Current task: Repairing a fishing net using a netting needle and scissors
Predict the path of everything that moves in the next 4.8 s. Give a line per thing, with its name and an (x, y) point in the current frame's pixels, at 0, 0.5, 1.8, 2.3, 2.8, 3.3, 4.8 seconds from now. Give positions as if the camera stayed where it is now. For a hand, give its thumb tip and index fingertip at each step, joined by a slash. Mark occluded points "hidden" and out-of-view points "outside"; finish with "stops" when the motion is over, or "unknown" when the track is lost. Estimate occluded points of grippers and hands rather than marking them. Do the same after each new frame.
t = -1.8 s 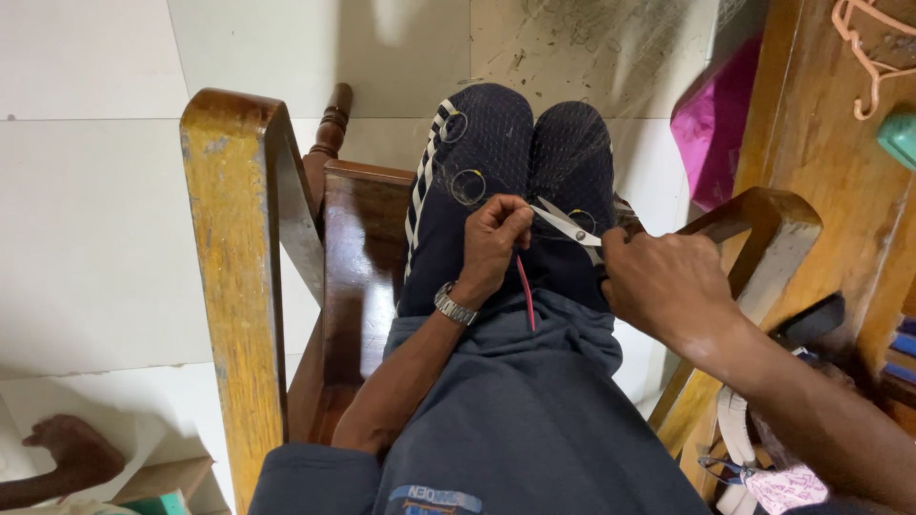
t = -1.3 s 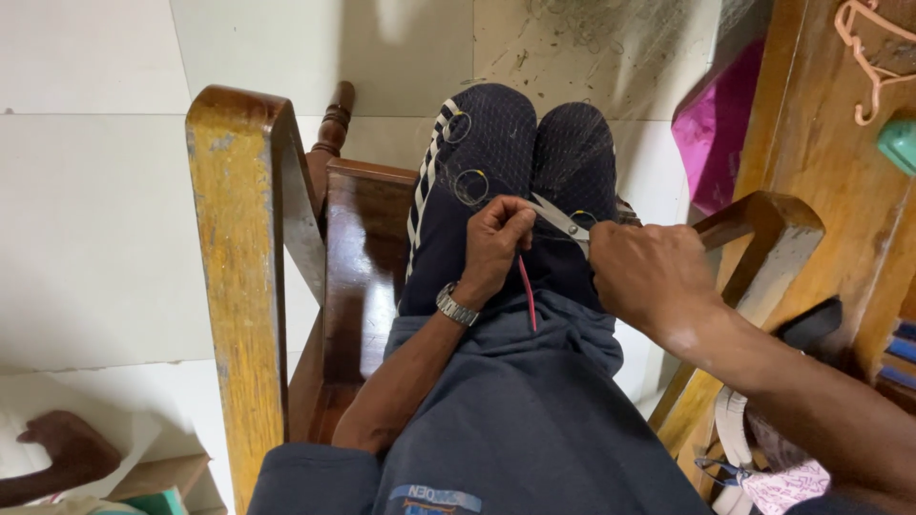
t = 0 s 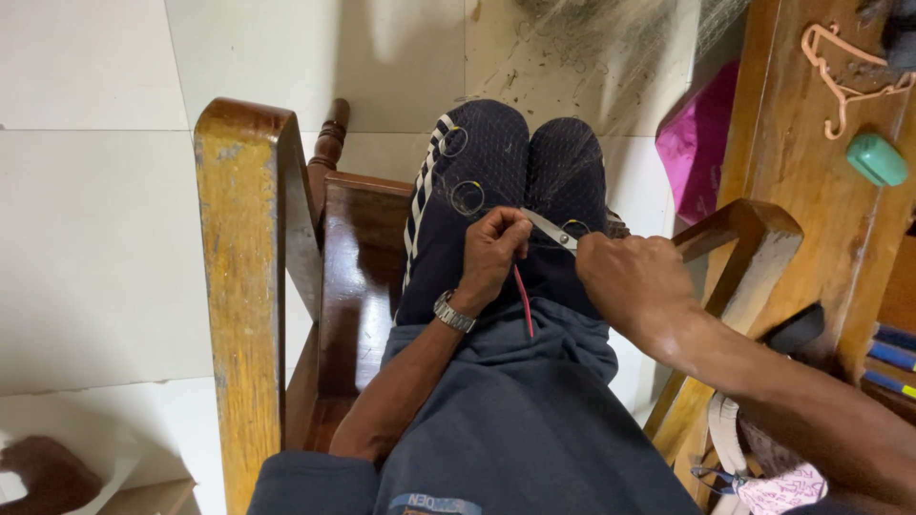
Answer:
black-handled metal scissors: (564, 239) (586, 244) (593, 205) (616, 215) (616, 218) (603, 216) (553, 309)
left hand: (529, 223)/(529, 225) (521, 217)/(521, 219) (513, 222)/(511, 224) (519, 218)/(517, 218) (545, 218)/(527, 203) (521, 228)/(517, 218) (526, 237)/(528, 235)
right hand: (609, 257)/(608, 276) (615, 297)/(633, 277) (550, 213)/(572, 201) (556, 224)/(587, 215) (558, 228)/(589, 218) (545, 232)/(575, 219) (548, 340)/(531, 324)

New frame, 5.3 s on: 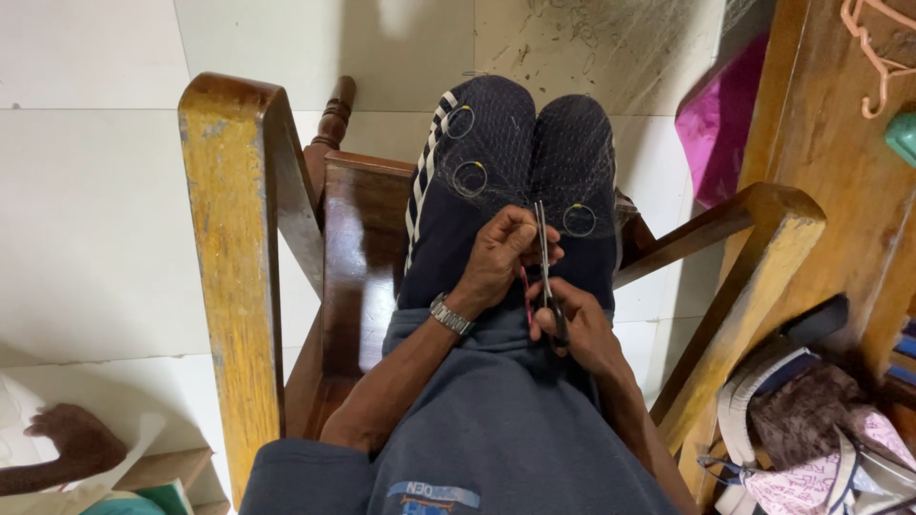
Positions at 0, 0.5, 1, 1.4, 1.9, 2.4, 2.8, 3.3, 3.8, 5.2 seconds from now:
black-handled metal scissors: (547, 286) (562, 315) (613, 202) (618, 212) (601, 195) (607, 205) (583, 178) (573, 168) (607, 183) (581, 127)
clear fishing net with small rings: (532, 175) (535, 175) (549, 172) (552, 173) (531, 174) (534, 171) (533, 171) (528, 171) (539, 148) (538, 131)
left hand: (535, 227)/(535, 226) (516, 220)/(517, 220) (490, 213)/(494, 220) (487, 209)/(492, 216) (517, 226)/(519, 226) (505, 217)/(507, 219) (526, 224)/(530, 228) (528, 234)/(533, 236) (504, 147)/(506, 119) (518, 162)/(503, 150)
right hand: (532, 311)/(526, 294) (551, 355)/(538, 325) (575, 230)/(582, 207) (586, 241)/(589, 212) (548, 229)/(574, 201) (561, 222)/(582, 202) (530, 222)/(555, 198) (528, 216)/(551, 192) (557, 218)/(580, 193) (533, 171)/(560, 147)

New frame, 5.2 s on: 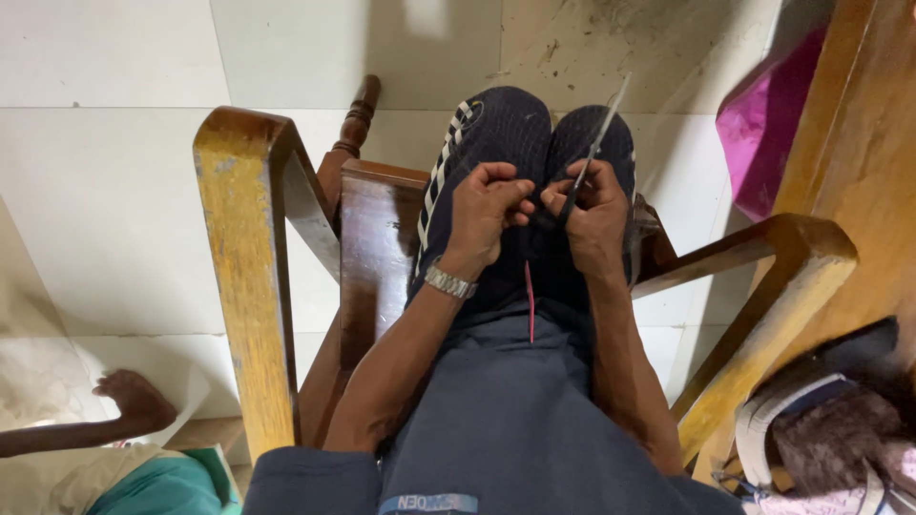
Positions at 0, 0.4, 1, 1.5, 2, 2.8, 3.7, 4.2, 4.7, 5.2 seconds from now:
black-handled metal scissors: (591, 153) (559, 177) (566, 208) (583, 214) (597, 219) (641, 234) (642, 220) (642, 211) (640, 218) (617, 205)
clear fishing net with small rings: (547, 154) (528, 171) (526, 184) (537, 185) (537, 188) (550, 202) (553, 186) (561, 182) stops
left hand: (526, 185)/(513, 171) (485, 216)/(472, 206) (465, 223)/(456, 218) (474, 224)/(464, 216) (490, 233)/(478, 227) (528, 250)/(522, 246) (535, 225)/(530, 219) (538, 216)/(535, 207) (554, 196)/(566, 204) (540, 210)/(539, 207)
right hand: (540, 196)/(569, 172) (509, 217)/(535, 194) (511, 243)/(539, 221) (532, 227)/(559, 217) (540, 231)/(574, 220) (578, 251)/(613, 241) (585, 242)/(617, 226) (583, 241)/(615, 222) (582, 247)/(612, 228) (568, 234)/(595, 213)

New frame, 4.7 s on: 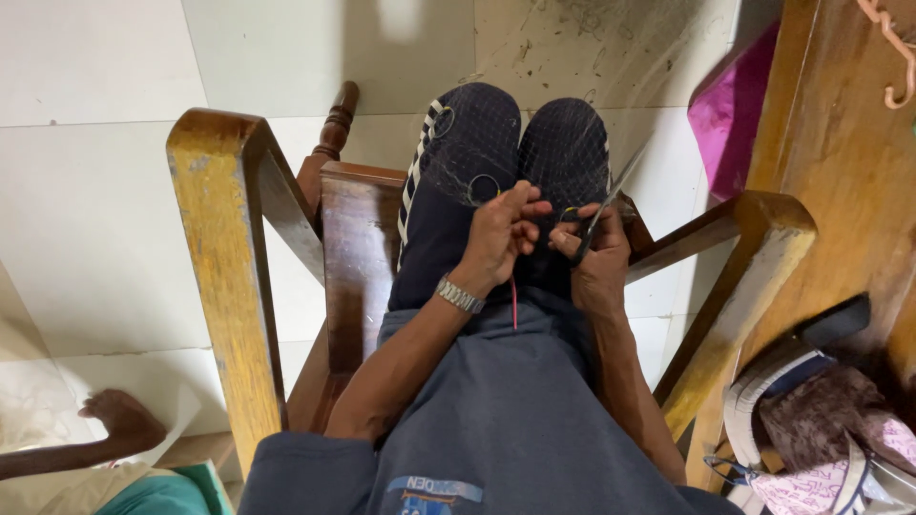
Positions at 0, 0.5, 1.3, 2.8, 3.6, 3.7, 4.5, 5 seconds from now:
black-handled metal scissors: (607, 202) (584, 190) (582, 247) (503, 229) (568, 175) (560, 170) (567, 170) (546, 175)
clear fishing net with small rings: (530, 172) (525, 168) (511, 164) (509, 163) (514, 168) (512, 168) (509, 158) (507, 161)
left hand: (524, 185)/(536, 193) (510, 199)/(510, 196) (493, 198)/(496, 196) (476, 209)/(477, 208) (507, 214)/(508, 210) (505, 214)/(508, 210) (501, 189)/(510, 195) (490, 205)/(492, 204)
right hand: (553, 233)/(581, 213) (539, 221)/(564, 199) (575, 291)/(553, 257) (508, 282)/(501, 231) (520, 211)/(542, 192) (510, 208)/(531, 189) (518, 211)/(541, 187) (507, 225)/(524, 195)

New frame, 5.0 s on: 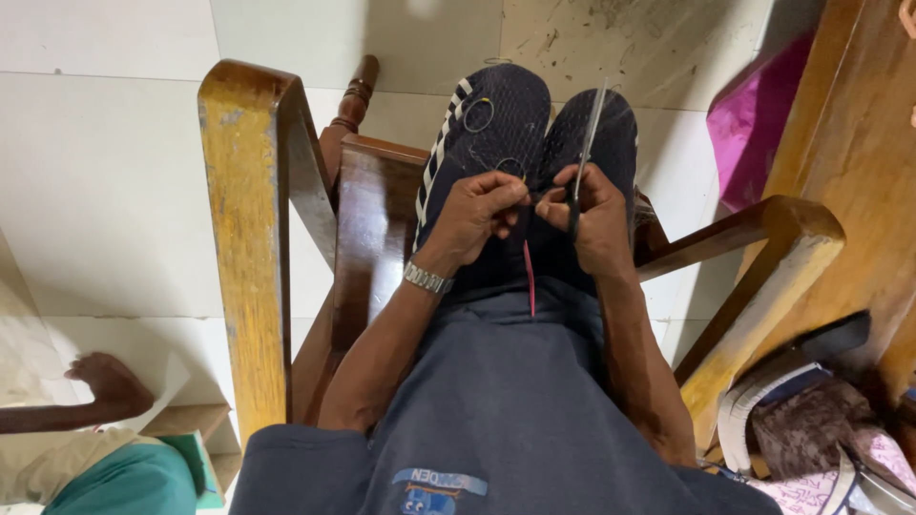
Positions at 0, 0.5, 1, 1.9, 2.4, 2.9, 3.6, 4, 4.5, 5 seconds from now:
black-handled metal scissors: (582, 163) (604, 168) (615, 179) (609, 207) (601, 206) (593, 206) (591, 220) (583, 221) (576, 177) (585, 181)
clear fishing net with small rings: (544, 146) (539, 150) (540, 153) (547, 164) (546, 162) (544, 167) (543, 170) (540, 168) stops
left hand: (522, 189)/(524, 188) (524, 194)/(525, 192) (528, 194)/(529, 196) (554, 205)/(565, 198) (553, 208)/(559, 201) (550, 216)/(557, 213) (549, 223)/(555, 221) (546, 227)/(553, 224) (540, 234)/(543, 235) (532, 230)/(534, 231)
right hand: (536, 211)/(557, 182) (550, 205)/(574, 183) (552, 209)/(584, 191) (554, 229)/(582, 213) (546, 230)/(571, 213) (540, 236)/(563, 219) (543, 241)/(566, 224) (540, 249)/(561, 228) (536, 217)/(556, 195) (537, 224)/(557, 197)

